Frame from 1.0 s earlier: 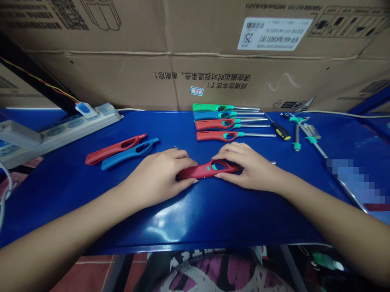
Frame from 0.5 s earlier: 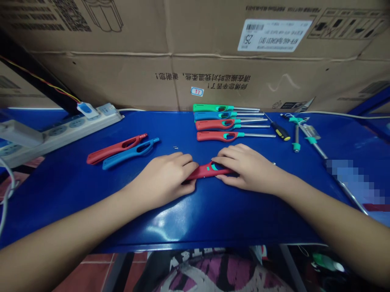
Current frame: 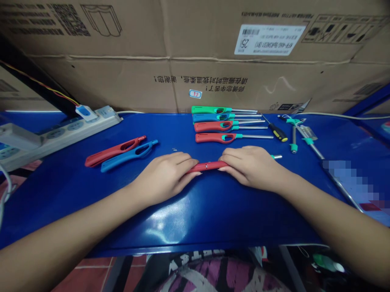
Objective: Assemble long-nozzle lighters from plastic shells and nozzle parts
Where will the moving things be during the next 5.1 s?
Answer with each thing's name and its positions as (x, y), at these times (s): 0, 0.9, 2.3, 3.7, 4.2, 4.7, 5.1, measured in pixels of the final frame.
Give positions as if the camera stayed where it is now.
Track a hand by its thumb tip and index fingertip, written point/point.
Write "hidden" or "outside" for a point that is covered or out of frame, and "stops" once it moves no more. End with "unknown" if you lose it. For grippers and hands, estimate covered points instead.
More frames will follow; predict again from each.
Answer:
red long-nozzle lighter: (210, 166) (214, 157) (213, 171) (210, 156) (207, 161) (211, 168) (212, 163)
left hand: (199, 174)/(200, 167) (196, 164)/(198, 156) (203, 180)/(205, 174) (192, 164)/(196, 155) (199, 169)/(198, 172) (198, 178)/(203, 172) (202, 173)/(206, 159)
right hand: (220, 169)/(223, 165) (228, 160)/(229, 156) (221, 174)/(218, 168) (236, 157)/(236, 154) (230, 163)/(224, 159) (231, 169)/(225, 170) (231, 161)/(227, 161)

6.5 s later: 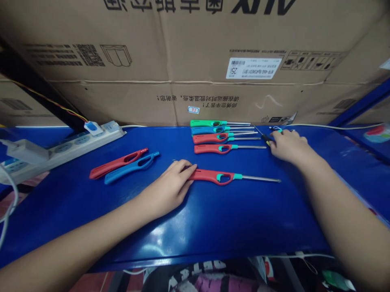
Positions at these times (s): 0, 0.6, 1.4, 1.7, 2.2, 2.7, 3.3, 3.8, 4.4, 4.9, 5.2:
red long-nozzle lighter: (219, 177) (226, 180) (217, 185) (218, 185) (219, 185) (219, 185) (218, 185) (227, 182) stops
black and yellow screwdriver: (266, 139) (235, 139) (197, 163) (197, 163) (199, 159) (199, 159) (200, 158) (232, 150) (234, 150) (239, 149) (238, 150)
tiny silver screw: hidden hidden (172, 162) (172, 161) (172, 155) (172, 156) (171, 155) (195, 157) (205, 180) (208, 184) (206, 186)
left hand: (191, 179)/(201, 169) (199, 187)/(205, 177) (203, 195)/(207, 182) (203, 195)/(207, 181) (203, 195)/(207, 181) (203, 195)/(208, 181) (203, 195)/(208, 181) (198, 169)/(197, 160) (206, 185)/(206, 183) (207, 186)/(209, 174) (207, 190)/(210, 175)
right hand: (269, 140)/(271, 137) (252, 133)/(243, 132) (210, 166)/(202, 160) (211, 166)/(202, 160) (214, 162)/(205, 157) (214, 163)/(205, 156) (216, 161)/(206, 156) (247, 142)/(237, 147) (240, 131)/(232, 139) (252, 124)/(244, 135) (251, 126)/(244, 137)

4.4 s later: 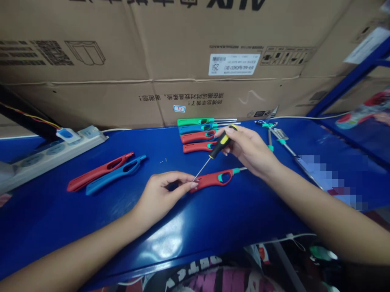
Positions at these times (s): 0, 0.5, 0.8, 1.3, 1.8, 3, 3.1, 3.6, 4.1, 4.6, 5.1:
red long-nozzle lighter: (219, 178) (218, 178) (218, 177) (214, 179) (213, 180) (212, 183) (212, 182) (213, 185) stops
black and yellow screwdriver: (218, 147) (223, 145) (223, 147) (217, 153) (217, 153) (200, 163) (202, 166) (204, 171) (199, 162) (209, 165) (197, 168)
tiny silver screw: (194, 180) (197, 183) (195, 185) (197, 189) (193, 189) hidden hidden hidden hidden hidden hidden
left hand: (196, 184)/(197, 183) (197, 185)/(198, 174) (197, 189)/(199, 174) (200, 195)/(204, 180) (197, 195)/(203, 172) (202, 201)/(206, 186) (201, 200)/(205, 187) (203, 201)/(206, 188) (204, 202)/(209, 183) (204, 202)/(208, 184) (203, 201)/(205, 190)
right hand: (224, 127)/(218, 136) (233, 120)/(228, 132) (233, 122)/(228, 133) (213, 154)/(211, 141) (208, 162)/(218, 129) (200, 176)/(192, 144) (192, 181)/(184, 154) (196, 178)/(187, 163) (202, 158)/(182, 141) (200, 166)/(191, 148) (208, 167)/(181, 153)

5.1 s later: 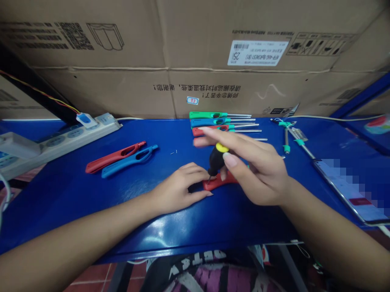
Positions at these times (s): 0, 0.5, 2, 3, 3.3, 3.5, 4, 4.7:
black and yellow screwdriver: (217, 159) (230, 160) (218, 153) (218, 154) (223, 158) (220, 156) (222, 165) (218, 161)
right hand: (228, 159)/(201, 141) (214, 166)/(208, 149) (230, 148)/(206, 131) (229, 148)/(205, 128) (225, 154)/(211, 140) (220, 154)/(206, 140) (218, 168)/(205, 148) (223, 165)/(203, 144)

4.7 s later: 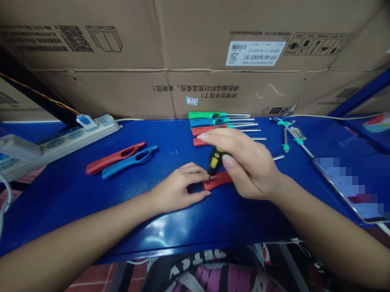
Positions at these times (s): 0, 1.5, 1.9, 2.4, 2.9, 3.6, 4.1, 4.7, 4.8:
red long-nozzle lighter: (225, 178) (225, 178) (225, 177) (233, 176) (232, 160) (223, 138) stops
black and yellow screwdriver: (216, 161) (218, 163) (218, 163) (300, 101) (280, 131) hidden hidden hidden hidden
left hand: (209, 193)/(216, 183) (210, 193)/(214, 185) (209, 193)/(215, 184) (209, 188)/(215, 168) (207, 165)/(209, 158) (203, 141)/(204, 133) (204, 145)/(205, 136) (204, 141)/(203, 134) (202, 143)/(201, 133)
right hand: (221, 164)/(201, 144) (217, 166)/(201, 149) (218, 167)/(194, 148) (288, 99)/(297, 98) (279, 144)/(272, 141) (256, 137)/(253, 136) (255, 133)/(252, 135) stops

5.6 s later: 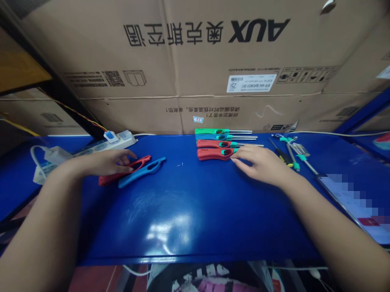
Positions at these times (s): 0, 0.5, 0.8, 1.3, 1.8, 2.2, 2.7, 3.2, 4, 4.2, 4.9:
red plastic shell half: (125, 170) (140, 141) (200, 191) (210, 182) (221, 201) (219, 207) (220, 197) (216, 191) (218, 191) (219, 191) (214, 190)
red plastic shell half: (125, 172) (142, 143) (200, 194) (209, 177) (213, 181) (213, 182) (216, 180) (213, 176) (214, 175) (214, 175) (209, 175)
metal nozzle with teal collar and wires: (291, 153) (291, 153) (291, 153) (291, 153) (291, 153) (291, 153) (291, 153) (291, 153) (292, 152) (293, 152) (270, 136)
left hand: (133, 169)/(137, 161) (149, 139)/(150, 137) (206, 190)/(211, 185) (202, 188)/(205, 174) (207, 189)/(207, 174) (206, 202)/(214, 189) (205, 202)/(215, 190) (199, 189)/(209, 184) (204, 200)/(216, 189) (203, 200)/(216, 190) (198, 196)/(206, 190)
right hand: (235, 160)/(230, 163) (233, 163)/(224, 159) (216, 203)/(217, 196) (226, 177)/(230, 180) (231, 194)/(247, 195) (231, 190)/(228, 182) (236, 186)/(232, 184) (234, 185)/(229, 184) (290, 153)/(295, 149) (287, 151)/(292, 152) (263, 138)/(266, 138)

